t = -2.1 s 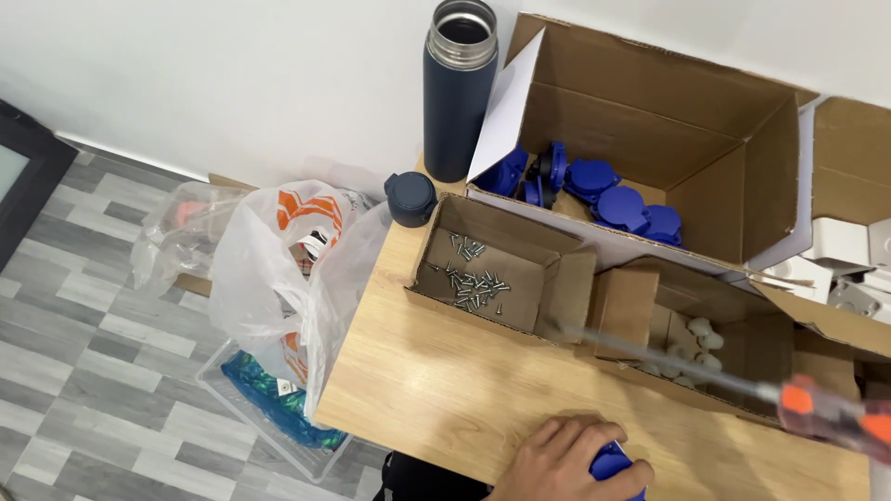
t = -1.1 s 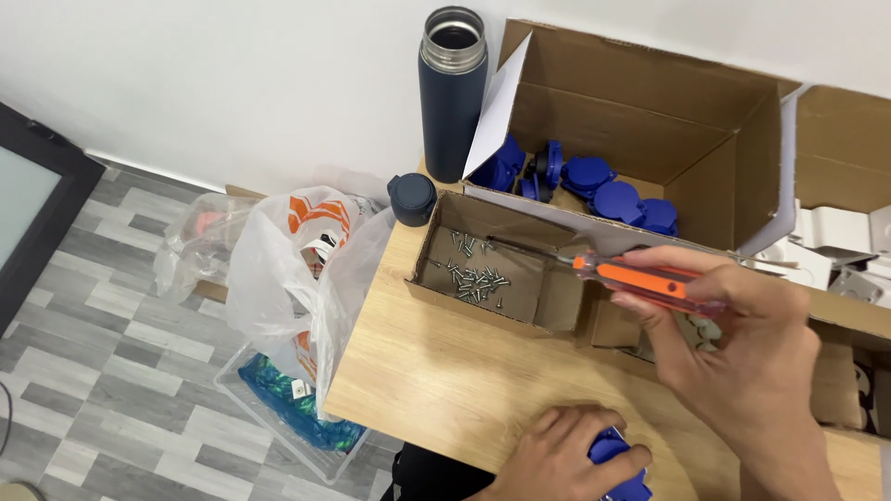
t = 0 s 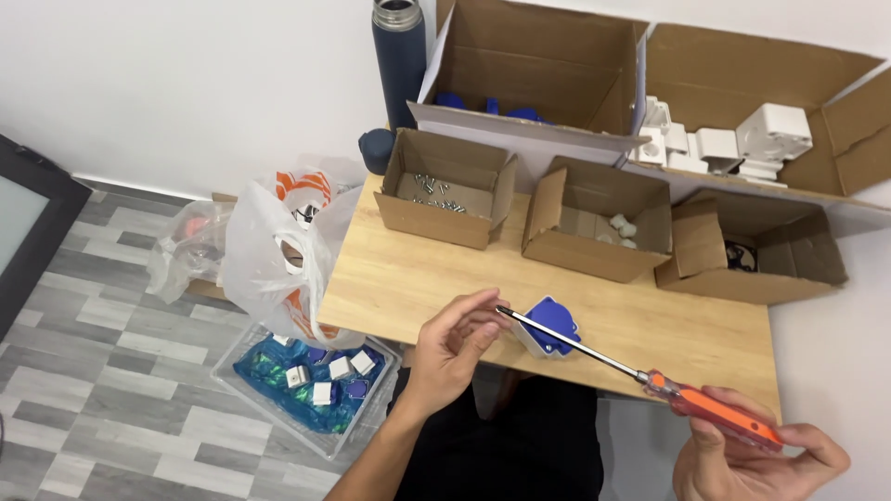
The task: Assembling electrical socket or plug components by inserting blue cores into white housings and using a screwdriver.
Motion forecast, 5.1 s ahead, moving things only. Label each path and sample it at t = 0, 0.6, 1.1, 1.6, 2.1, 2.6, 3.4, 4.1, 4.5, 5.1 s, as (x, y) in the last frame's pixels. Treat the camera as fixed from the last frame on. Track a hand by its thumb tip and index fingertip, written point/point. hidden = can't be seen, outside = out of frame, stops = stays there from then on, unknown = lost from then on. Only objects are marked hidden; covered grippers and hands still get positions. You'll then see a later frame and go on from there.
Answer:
orange-handled screwdriver: (650, 381) (642, 416) (644, 442) (644, 444) (633, 454) (709, 480) (788, 368) (684, 311) (667, 305) (667, 300)
small silver screw: (498, 308) (494, 352) (504, 375) (496, 379) (493, 391) (561, 414) (621, 371) (604, 341) (614, 350) (621, 355)
left hand: (493, 329)/(496, 293) (503, 361)/(502, 347) (503, 380)/(501, 372) (497, 386)/(492, 376) (492, 390)/(491, 387) (555, 408)/(559, 415) (588, 348)/(564, 288) (528, 345)/(566, 316) (530, 346)/(568, 319) (527, 348)/(569, 325)
right hand: (702, 422)/(786, 437) (693, 451)/(768, 462) (696, 477)/(773, 489) (692, 469)/(772, 485) (683, 487)/(723, 489) outside/(763, 494) (881, 379)/outside (709, 304)/(802, 266) (713, 295)/(739, 239) (642, 271)/(698, 214)

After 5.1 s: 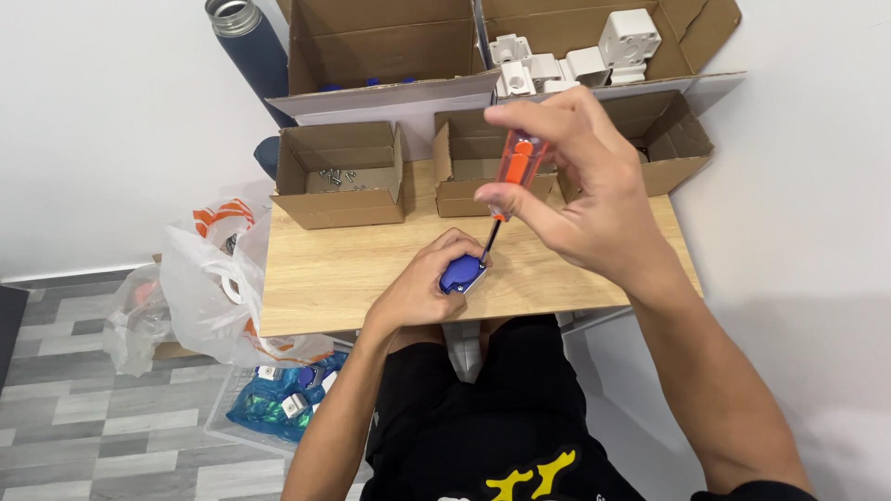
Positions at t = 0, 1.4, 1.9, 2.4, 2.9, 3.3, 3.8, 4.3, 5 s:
orange-handled screwdriver: (504, 203) (497, 204) (489, 201) (491, 201) (495, 203) (483, 205) (491, 208) stops
right hand: (481, 185)/(495, 117) (473, 184)/(491, 110) (503, 179)/(485, 106) (478, 185)/(496, 111) (485, 181)/(499, 113) (496, 183)/(479, 115) (470, 185)/(494, 119) (475, 194)/(491, 122) (494, 190)/(485, 121)

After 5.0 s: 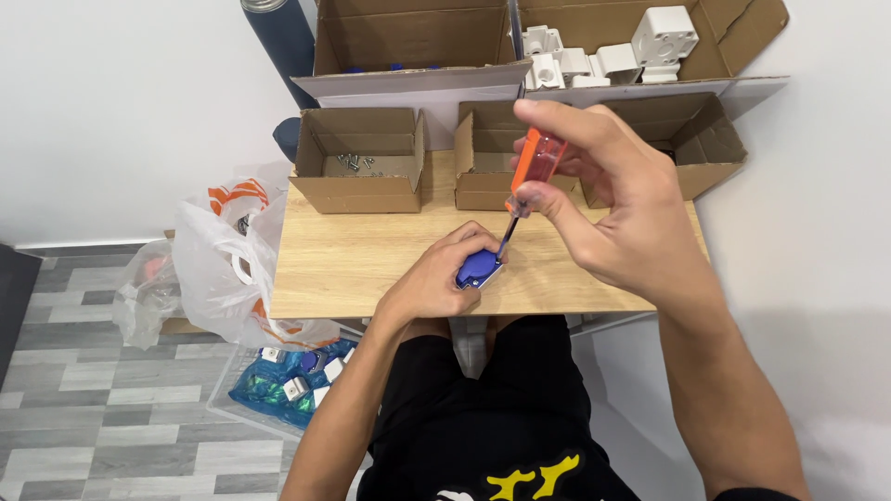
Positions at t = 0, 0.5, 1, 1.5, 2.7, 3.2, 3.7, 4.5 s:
right hand: (524, 184)/(524, 111) (533, 178)/(521, 95) (504, 164)/(519, 104) (503, 181)/(519, 107) (519, 190)/(507, 112) (529, 162)/(513, 106) (514, 174)/(522, 111) (519, 193)/(520, 109)

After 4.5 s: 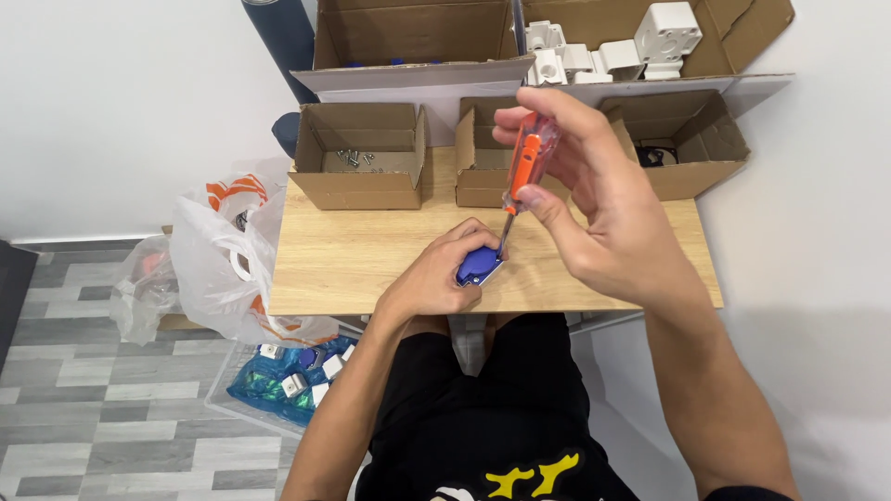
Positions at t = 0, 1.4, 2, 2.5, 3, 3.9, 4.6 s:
orange-handled screwdriver: (514, 203) (604, 183) (612, 276) (610, 283) stops
white socket housing with blue lid: (477, 266) (483, 275) (447, 253) (447, 253) (447, 253) (461, 253) (372, 281)
left hand: (470, 289)/(499, 260) (482, 296)/(502, 254) (474, 476)/(499, 478) unknown
right hand: (524, 188)/(526, 103) (611, 141)/(731, 63) (586, 228)/(592, 182) (582, 236)/(578, 198) stops

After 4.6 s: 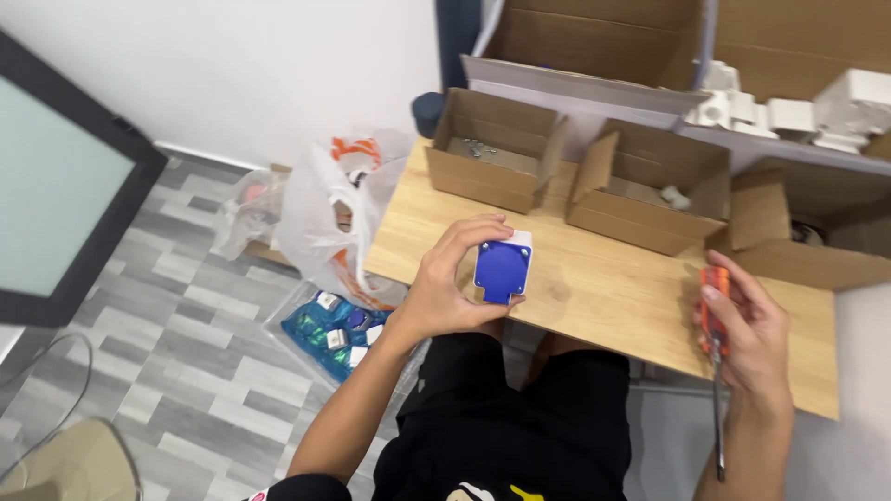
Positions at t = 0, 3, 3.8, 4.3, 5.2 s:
orange-handled screwdriver: (717, 348) (732, 324) (706, 329) (705, 337) (705, 346)
left hand: (524, 298)/(506, 235) (578, 391)/(564, 350) (611, 444)/(617, 415) (630, 449)/(636, 436) (631, 453)/(634, 444)
right hand: (705, 291)/(711, 256) (751, 272)/(740, 292) (723, 278)/(724, 249) (723, 279)/(724, 250) (729, 289)/(731, 258)

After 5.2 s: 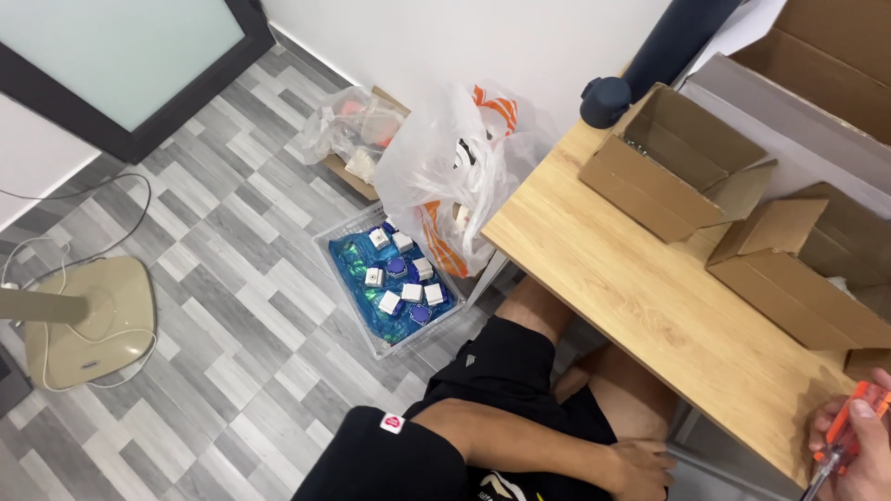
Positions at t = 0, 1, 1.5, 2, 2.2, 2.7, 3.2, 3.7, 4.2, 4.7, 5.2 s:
orange-handled screwdriver: (833, 456) (828, 399) (826, 374) (774, 349) (761, 343) (768, 342) (789, 338) (796, 325) stops
blue socket core with cap: hidden hidden hidden hidden hidden hidden (801, 86) (844, 225) (728, 305) (725, 318) (724, 322)
left hand: outside/(648, 498) (658, 438)/(660, 421) (590, 422)/(598, 415) (794, 266)/(820, 246) outside (784, 142)/(767, 92) (782, 107)/(817, 76) (824, 270)/(837, 226) (728, 320)/(753, 325) (724, 335)/(741, 343) (728, 356)/(731, 349)

